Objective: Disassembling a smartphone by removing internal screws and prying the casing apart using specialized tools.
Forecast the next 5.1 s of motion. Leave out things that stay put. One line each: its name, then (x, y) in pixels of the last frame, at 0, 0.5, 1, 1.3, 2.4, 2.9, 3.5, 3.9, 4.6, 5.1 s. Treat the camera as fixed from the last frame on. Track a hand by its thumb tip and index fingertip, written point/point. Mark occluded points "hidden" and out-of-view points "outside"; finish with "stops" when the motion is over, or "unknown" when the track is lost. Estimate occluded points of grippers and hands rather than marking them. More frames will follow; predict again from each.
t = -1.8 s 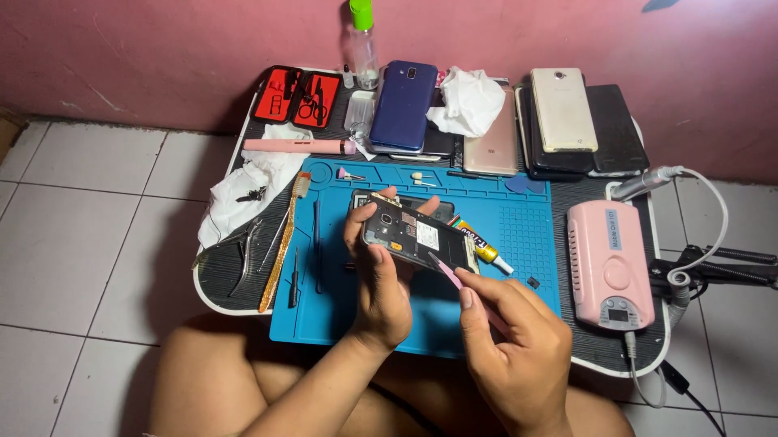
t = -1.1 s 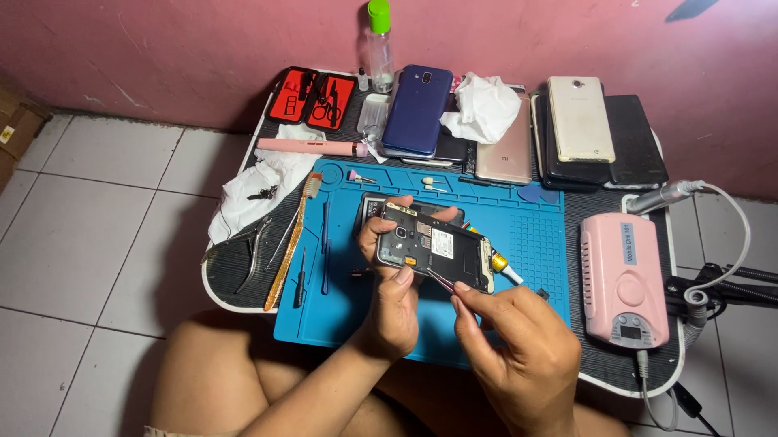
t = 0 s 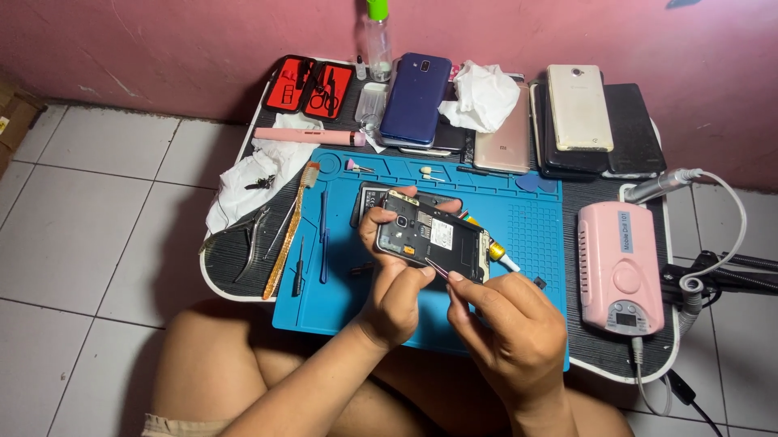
opened black smartphone: (432, 239) (430, 237) (425, 234) (417, 230) (424, 235) (424, 236) (414, 223) (403, 225) (405, 230) (408, 237)
pink tweezers: (447, 278) (447, 278) (439, 274) (429, 270) (436, 274) (453, 272) (528, 239) (539, 237) (531, 238) (512, 252)
left hand: (425, 279)/(398, 218) (424, 279)/(397, 218) (418, 273)/(393, 208) (410, 267)/(377, 210) (415, 274)/(386, 209) (421, 272)/(387, 210) (418, 262)/(375, 204) (404, 260)/(354, 210) (406, 268)/(360, 210) (387, 261)/(364, 208)
right hand: (452, 290)/(453, 279) (451, 293)/(453, 279) (441, 286)/(445, 279) (431, 282)/(435, 279) (437, 284)/(441, 282) (454, 283)/(459, 283) (531, 248)/(535, 246) (541, 236)/(545, 234) (533, 246)/(540, 232) (515, 273)/(517, 246)

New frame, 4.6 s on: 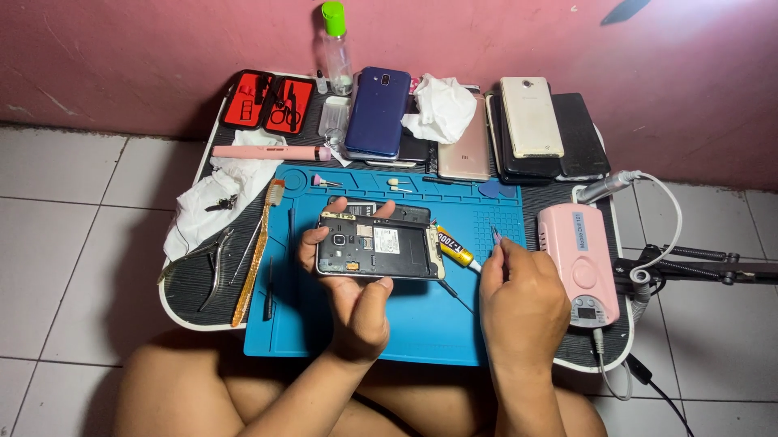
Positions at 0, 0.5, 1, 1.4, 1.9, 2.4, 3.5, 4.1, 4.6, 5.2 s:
opened black smartphone: (378, 248) (381, 256) (345, 264) (276, 291) (333, 264) (381, 270) (387, 276) (393, 278) stops
pink tweezers: (498, 245) (482, 260) (437, 293) (443, 307) stops
teal precision screwdriver: hidden hidden hidden (360, 269) (472, 265) (496, 301) (482, 305) (479, 301) (482, 302) (482, 307)
left hand: (381, 285)/(332, 232) (362, 281)/(336, 229) (246, 278)/(293, 223) (178, 268)/(241, 209) (274, 227)/(325, 175) (350, 225)/(397, 190) (372, 238)/(413, 205) (387, 237)/(422, 212) stops
right hand: (500, 252)/(506, 239) (486, 281)/(486, 254) (439, 314)/(445, 300) (373, 282)/(359, 265) (473, 274)/(473, 251) (471, 283)/(476, 285) (459, 295)/(477, 297) (456, 296)/(472, 309) (450, 296)/(470, 275) (453, 304)/(474, 268)

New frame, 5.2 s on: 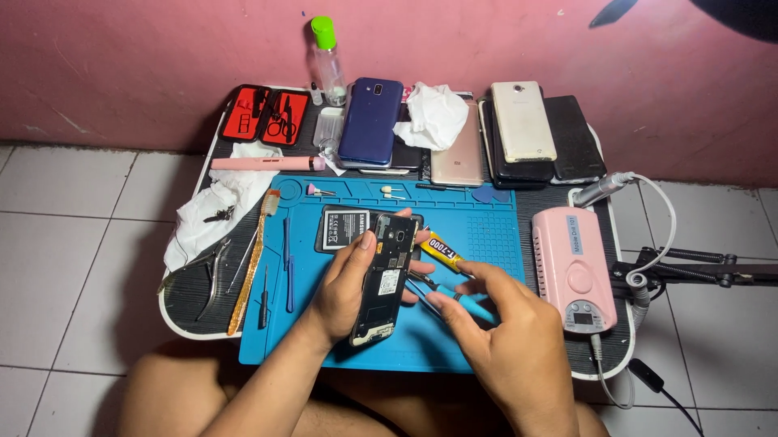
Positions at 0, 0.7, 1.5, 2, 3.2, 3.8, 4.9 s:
opened black smartphone: (384, 279) (385, 280) (386, 279) (385, 279) (385, 279) (384, 276) (344, 253)
teal precision screwdriver: (467, 305) (466, 303) (460, 299) (464, 301) (466, 306) (468, 305) (403, 335)
left hand: (371, 235)/(408, 213) (373, 237)/(409, 213) (372, 237)/(410, 212) (371, 236)/(409, 211) (371, 236)/(408, 211) (365, 232)/(405, 210) (288, 227)/(320, 187)
right hand: (437, 302)/(460, 266) (460, 287)/(473, 252) (474, 281)/(484, 241) (425, 318)/(466, 240) (456, 305)/(452, 299) (456, 303)/(461, 297) (436, 306)/(444, 301)

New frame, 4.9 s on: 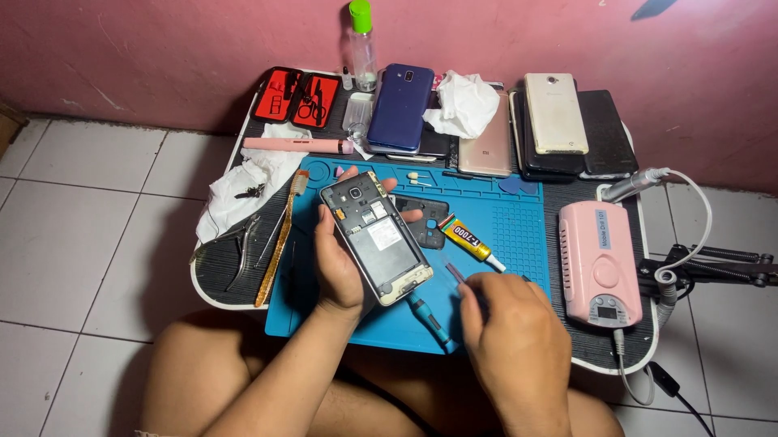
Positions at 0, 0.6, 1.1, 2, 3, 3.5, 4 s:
opened black smartphone: (376, 237) (396, 231) stops
pink tweezers: (461, 282) (431, 258) (428, 251) (429, 252) (426, 245) (428, 247) (432, 247)
left hand: (323, 207)/(354, 170) (359, 241)/(369, 193) (383, 251)/(369, 208) (390, 258)/(375, 212) (414, 239)/(372, 218) stops
right hand: (464, 294)/(471, 290) (426, 261)/(434, 257) (427, 259)/(435, 254) (427, 255)/(434, 252) (427, 250)/(432, 249) (429, 249)/(436, 248) (434, 249)/(437, 250)

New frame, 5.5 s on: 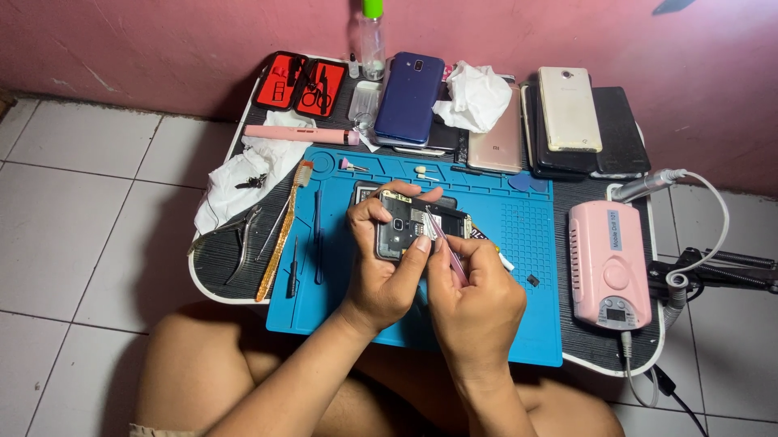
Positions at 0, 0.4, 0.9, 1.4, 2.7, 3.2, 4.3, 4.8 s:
pink tweezers: (447, 249) (446, 248) (445, 249) (451, 249) (450, 248) (449, 247) (477, 237) (525, 230)
left hand: (422, 241)/(392, 222) (413, 237)/(382, 217) (413, 236)/(382, 216) (412, 239)/(383, 216) (412, 240)/(383, 216) (412, 239)/(382, 215) (410, 232)/(381, 211) (407, 228)/(378, 208)
right hand: (441, 247)/(448, 246) (442, 246)/(444, 246) (440, 247)/(447, 247) (445, 246)/(448, 246) (442, 245)/(448, 245) (444, 246)/(447, 243) (480, 240)/(473, 251) (529, 244)/(524, 246)

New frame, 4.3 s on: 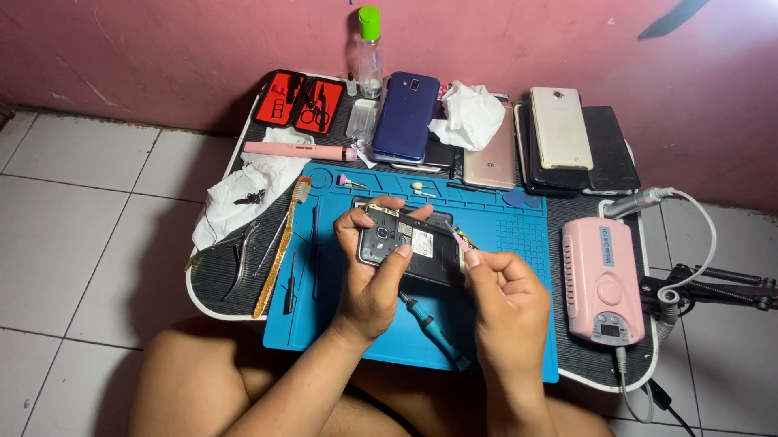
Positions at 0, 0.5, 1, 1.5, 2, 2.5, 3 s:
opened black smartphone: (413, 246) (412, 243) (409, 242) (407, 244) (380, 242) (370, 232) (388, 328)
pink tweezers: (469, 255) (516, 247) (531, 262) (529, 264) (452, 289) (440, 288) (440, 288)
teal precision screwdriver: (433, 330) (433, 330) (433, 330) (433, 330) (433, 330) (419, 312) (509, 363)
left hand: (404, 249)/(376, 228) (401, 244)/(373, 225) (397, 245)/(369, 223) (395, 247)/(367, 225) (325, 238)/(327, 225) (311, 218)/(313, 207) (332, 328)/(326, 259)
right hand: (473, 256)/(466, 266) (521, 259)/(517, 261) (527, 263)/(533, 267) (524, 269)/(538, 259) (450, 298)/(463, 295) (421, 327)/(447, 330) (459, 341)/(485, 356)

